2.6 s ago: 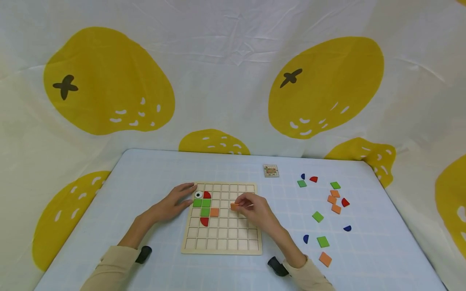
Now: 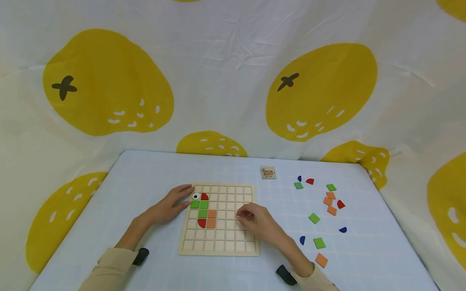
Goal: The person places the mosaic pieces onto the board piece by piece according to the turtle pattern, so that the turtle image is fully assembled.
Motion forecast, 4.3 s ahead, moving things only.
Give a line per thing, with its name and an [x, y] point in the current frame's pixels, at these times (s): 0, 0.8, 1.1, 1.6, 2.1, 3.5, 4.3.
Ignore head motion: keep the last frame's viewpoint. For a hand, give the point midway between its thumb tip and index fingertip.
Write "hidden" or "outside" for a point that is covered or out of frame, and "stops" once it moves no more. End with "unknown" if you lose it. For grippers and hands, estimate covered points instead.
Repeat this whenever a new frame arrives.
orange square tile: [321, 260] [321, 260] [321, 260] [321, 260] hidden [302, 241] [279, 224]
right hand: [236, 220] [267, 222] [279, 225] [298, 239] [309, 255] [298, 245] [278, 228]

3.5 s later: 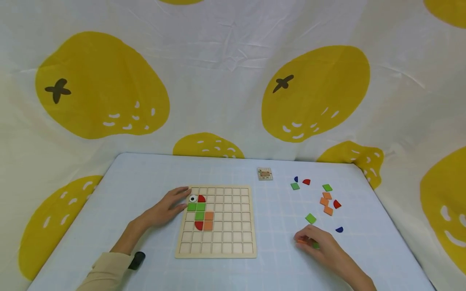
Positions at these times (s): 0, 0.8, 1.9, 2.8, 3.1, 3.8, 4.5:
orange square tile: [299, 241] [276, 225] [245, 211] [223, 212] [219, 214] stops
right hand: [296, 245] [275, 229] [246, 214] [221, 214] [218, 215] [218, 217] [239, 214]

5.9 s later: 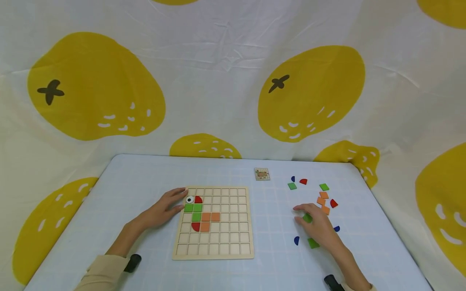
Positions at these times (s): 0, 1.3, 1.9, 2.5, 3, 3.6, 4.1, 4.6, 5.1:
green square tile: [307, 218] [289, 214] [274, 211] [257, 209] [241, 209] [224, 216] [216, 224] stops
right hand: [295, 215] [288, 214] [273, 212] [257, 211] [241, 211] [224, 218] [215, 225] [215, 228] [221, 226]

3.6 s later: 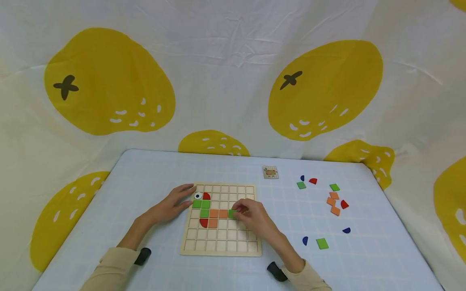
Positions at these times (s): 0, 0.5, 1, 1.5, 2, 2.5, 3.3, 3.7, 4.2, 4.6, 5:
green square tile: [232, 213] [223, 221] stops
green square tile: [322, 243] [322, 243] [322, 243] [322, 243] [322, 243] [322, 243] [322, 243] [322, 243] [323, 242] [318, 238] [309, 232]
right hand: [232, 215] [222, 223] [222, 225] [229, 224] [244, 223] [264, 221] [296, 225] [308, 236] [315, 245] [314, 240] [305, 234]

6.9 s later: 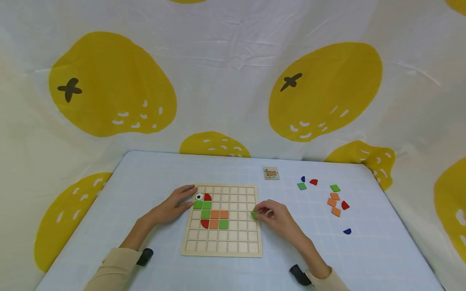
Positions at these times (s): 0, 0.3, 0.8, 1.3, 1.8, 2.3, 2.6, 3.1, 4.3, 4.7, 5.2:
green square tile: [255, 214] [244, 215] [233, 214] stops
right hand: [254, 217] [244, 216] [233, 215] [234, 215] [241, 212] [254, 205] [263, 199] [279, 194] [327, 201] [330, 204] [325, 204]

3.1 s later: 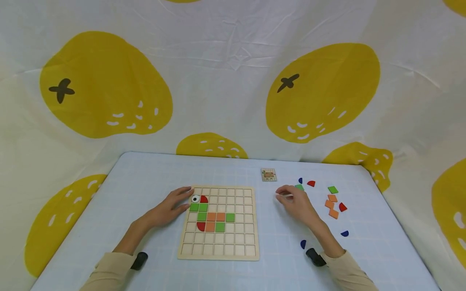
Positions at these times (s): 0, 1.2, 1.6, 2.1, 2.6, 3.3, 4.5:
orange square tile: [329, 205] hidden [329, 205] [323, 204] [309, 201] [290, 200] [245, 213]
right hand: [276, 196] [325, 203] [328, 206] [323, 206] [309, 200] [290, 200] [245, 214]

